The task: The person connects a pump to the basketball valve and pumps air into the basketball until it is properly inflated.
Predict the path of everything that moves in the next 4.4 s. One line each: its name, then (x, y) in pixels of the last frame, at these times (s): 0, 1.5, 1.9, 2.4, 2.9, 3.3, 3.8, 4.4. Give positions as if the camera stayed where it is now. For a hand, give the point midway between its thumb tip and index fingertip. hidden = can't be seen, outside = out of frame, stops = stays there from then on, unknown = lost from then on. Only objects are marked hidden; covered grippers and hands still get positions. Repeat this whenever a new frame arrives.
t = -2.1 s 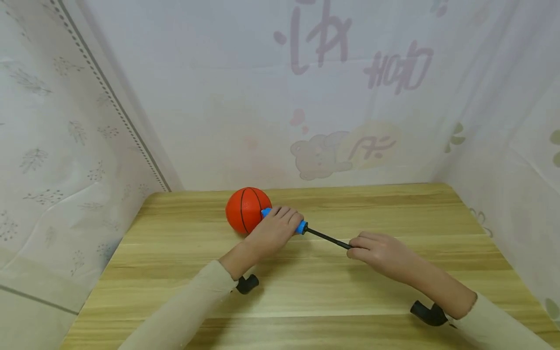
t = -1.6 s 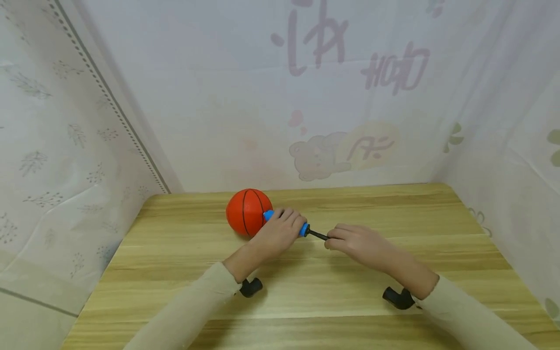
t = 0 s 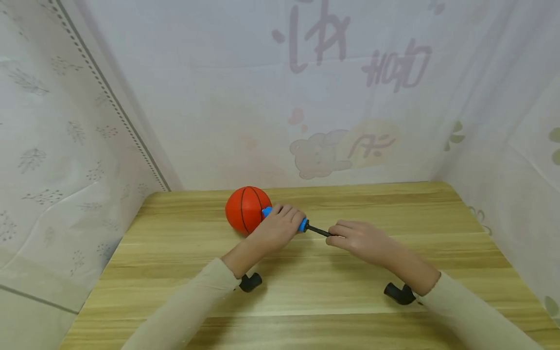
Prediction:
right hand: (325, 243) (328, 250) (311, 242) (318, 248) (336, 254) (318, 245) (309, 241) (341, 251)

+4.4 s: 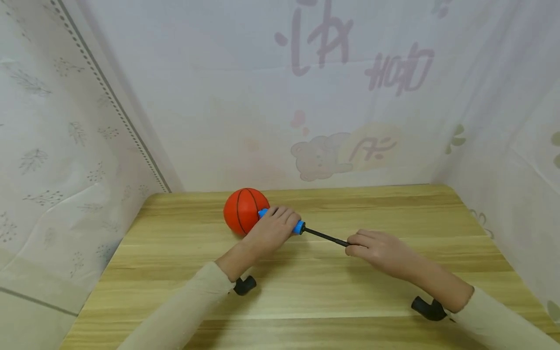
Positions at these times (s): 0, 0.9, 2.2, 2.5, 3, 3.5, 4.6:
right hand: (343, 254) (312, 245) (318, 246) (310, 242) (324, 248) (341, 251) (323, 245)

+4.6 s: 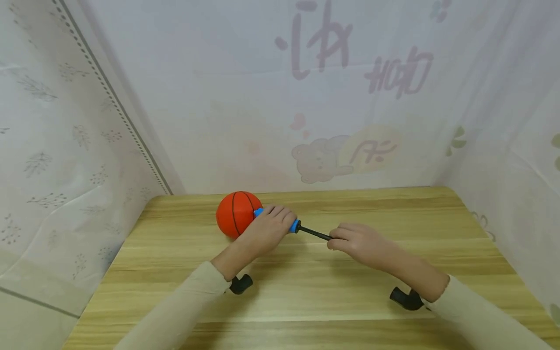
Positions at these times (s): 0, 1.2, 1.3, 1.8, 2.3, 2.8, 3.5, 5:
right hand: (324, 247) (309, 239) (312, 241) (343, 252) (322, 245) (308, 240) (339, 250) (327, 248)

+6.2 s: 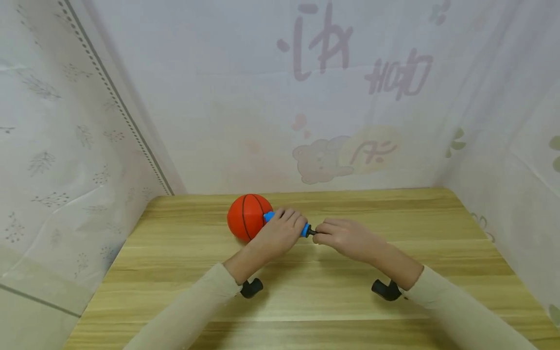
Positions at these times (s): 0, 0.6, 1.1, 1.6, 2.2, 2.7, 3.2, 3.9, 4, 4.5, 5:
right hand: (311, 241) (338, 252) (338, 251) (312, 242) (338, 253) (341, 255) (316, 243) (346, 254) (350, 256) (328, 246) (322, 242)

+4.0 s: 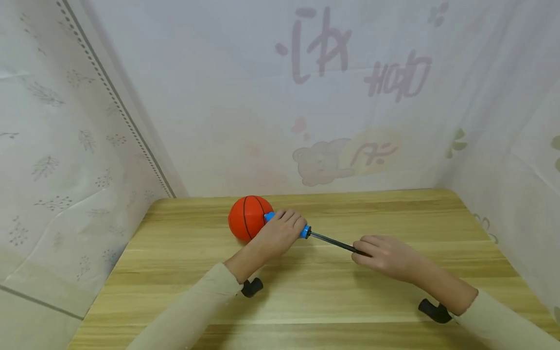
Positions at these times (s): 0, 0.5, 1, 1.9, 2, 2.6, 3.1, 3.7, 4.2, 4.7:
right hand: (349, 258) (327, 248) (321, 244) (327, 247) (321, 245) (326, 248) (349, 256) (315, 243) (334, 254) (341, 254)

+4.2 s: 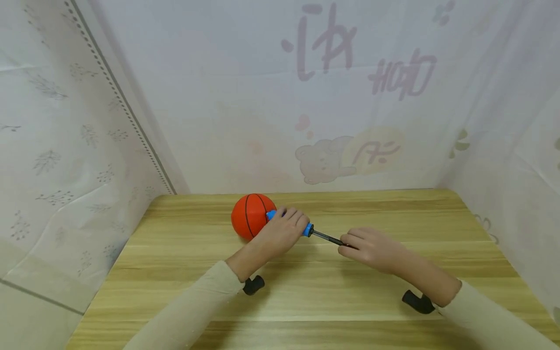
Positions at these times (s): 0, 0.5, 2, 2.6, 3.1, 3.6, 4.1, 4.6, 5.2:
right hand: (337, 252) (344, 252) (350, 254) (319, 242) (329, 248) (348, 255) (318, 243) (324, 244) (346, 253)

